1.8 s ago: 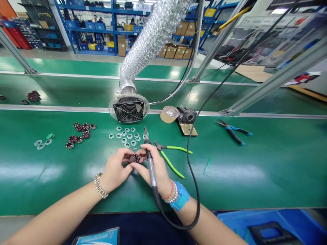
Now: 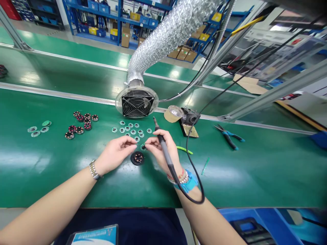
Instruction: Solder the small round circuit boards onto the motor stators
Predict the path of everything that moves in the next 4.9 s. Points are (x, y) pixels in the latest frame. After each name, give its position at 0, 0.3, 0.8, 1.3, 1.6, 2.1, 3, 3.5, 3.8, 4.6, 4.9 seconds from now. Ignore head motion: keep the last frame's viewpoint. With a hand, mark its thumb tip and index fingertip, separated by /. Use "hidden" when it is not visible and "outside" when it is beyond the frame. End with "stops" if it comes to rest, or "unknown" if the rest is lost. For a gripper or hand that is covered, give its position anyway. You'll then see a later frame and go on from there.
soldering iron: (167, 155) (166, 160) (152, 167) (158, 167) (157, 168) (154, 169) (154, 170) (154, 169) stops
small round circuit board: (144, 147) (139, 152) (140, 151) (139, 158) stops
left hand: (136, 147)/(138, 145) (139, 151)/(136, 147) (140, 150)/(136, 146) (132, 140)/(130, 139) (132, 140)/(130, 139) (130, 145)/(129, 144) (136, 160)/(139, 158) (135, 159)/(135, 158) (137, 159)/(136, 161) stops
right hand: (147, 144)/(154, 134) (145, 149)/(150, 139) (140, 156)/(143, 145) (141, 162)/(145, 150) (139, 163)/(142, 151) (142, 162)/(141, 152) (142, 161)/(140, 152) (141, 162)/(141, 150) stops

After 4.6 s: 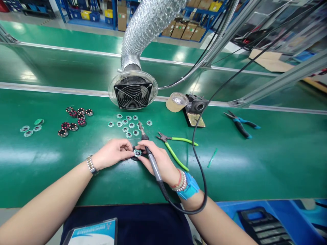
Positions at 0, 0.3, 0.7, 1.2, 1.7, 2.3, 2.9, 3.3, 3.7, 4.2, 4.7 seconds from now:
soldering iron: (154, 165) (154, 163) (156, 163) (152, 164) (152, 167) (181, 126) (195, 168) (191, 173) (187, 172) (187, 172) (190, 171)
right hand: (141, 156)/(138, 145) (140, 157)/(139, 144) (141, 158)/(139, 145) (141, 152)/(135, 145) (142, 152)/(136, 146) (175, 118)/(173, 118) (163, 152)/(159, 146) (158, 161)/(152, 161) (156, 161)/(151, 161) (156, 161)/(150, 161) (160, 160)/(154, 158)

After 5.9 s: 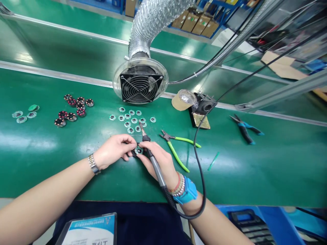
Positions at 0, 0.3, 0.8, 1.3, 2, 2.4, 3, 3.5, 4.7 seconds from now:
soldering iron: (156, 167) (157, 164) (156, 171) (157, 169) (158, 164) (173, 171) (189, 181) (188, 180) (160, 164)
left hand: (138, 145)/(137, 148) (141, 147)/(138, 149) (140, 146)/(136, 148) (139, 148)/(135, 149) (137, 148)/(135, 150) (136, 149)/(135, 150) (136, 150)/(135, 151) (136, 150)/(135, 151) (133, 159)/(134, 160)
right hand: (141, 155)/(138, 146) (140, 154)/(140, 143) (141, 155)/(137, 146) (142, 155)/(139, 146) (141, 154)/(141, 142) (153, 155)/(150, 146) (160, 167)/(151, 163) (160, 166)/(151, 163) (142, 154)/(140, 146)

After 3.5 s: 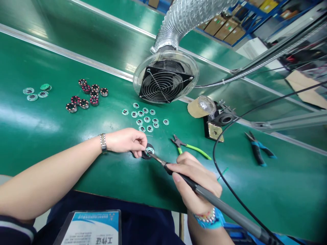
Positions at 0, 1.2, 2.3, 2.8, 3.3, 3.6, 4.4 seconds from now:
soldering iron: (211, 197) (171, 170) (173, 177) (172, 177) (197, 184) (232, 180) (226, 178)
left hand: (147, 150)/(145, 151) (142, 159)/(142, 160) (149, 153)/(145, 155) (149, 151)/(145, 154) (146, 151)/(144, 154) stops
right hand: (174, 174)/(167, 169) (152, 155)/(153, 147) (158, 155)/(153, 150) (158, 155)/(151, 151) (168, 158)/(167, 149) (187, 160)/(185, 154) (179, 164)/(176, 161)

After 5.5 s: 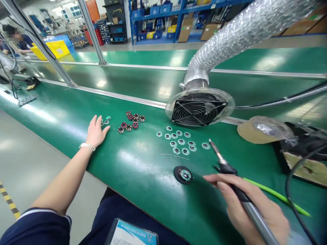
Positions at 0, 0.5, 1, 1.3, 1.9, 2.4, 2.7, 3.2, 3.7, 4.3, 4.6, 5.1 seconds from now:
soldering iron: (253, 214) (253, 204) (260, 203) (261, 208) (204, 198) (227, 206) (240, 221) (256, 222) (236, 218) (230, 209) (228, 208) (220, 208)
black and copper motor stator: (184, 175) (184, 175) (184, 175) (184, 175) (184, 174) (194, 175) (197, 181) (198, 182) (195, 179) (194, 179) stops
small round circuit board: (186, 175) (186, 175) (186, 175) (186, 175) (186, 175) (198, 175) (202, 182) (206, 179) (201, 180) (199, 180) (201, 180) (196, 181)
left hand: (111, 127)/(105, 117) (107, 111)/(108, 113) (115, 115)/(113, 109) (115, 96)/(112, 96) (179, 180)/(182, 164) (186, 182)/(187, 167) (200, 187)/(194, 172) (195, 183)/(197, 175) (194, 181)/(193, 175) (194, 178)/(190, 175) (195, 182)/(192, 174) (192, 184)/(192, 174)
right hand: (216, 183)/(214, 178) (220, 178)/(218, 173) (226, 177)/(223, 173) (228, 174)/(226, 171) (186, 179)/(186, 170) (195, 181)/(204, 172) (198, 188)/(211, 178) (206, 185)/(219, 176) (203, 188)/(206, 177) (195, 184)/(202, 174) (195, 184)/(200, 174) (191, 185)/(194, 174)

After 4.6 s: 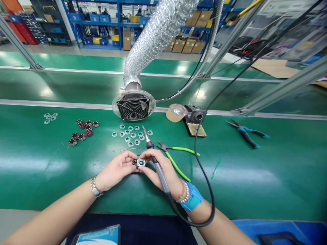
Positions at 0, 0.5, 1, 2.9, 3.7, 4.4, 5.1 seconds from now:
soldering iron: (160, 174) (156, 176) (155, 179) (190, 154) (180, 178) (164, 176) (194, 166)
black and copper motor stator: (137, 163) (136, 164) (136, 164) (91, 96) stops
small round circuit board: (141, 162) (138, 164) (137, 163) (91, 95) stops
black and copper motor stator: (96, 124) (96, 124) (96, 124) (96, 124) (140, 165) (139, 163) (141, 166)
left hand: (140, 165)/(140, 160) (139, 168)/(139, 160) (139, 166)/(139, 161) (98, 110)/(96, 107) (142, 170)/(141, 161) (139, 164)/(140, 153) (140, 161)/(144, 162)
right hand: (142, 167)/(142, 157) (139, 168)/(138, 159) (140, 169)/(136, 160) (170, 151)/(173, 143) (155, 159)/(159, 152) (143, 169)/(147, 155) (165, 151)/(177, 142)

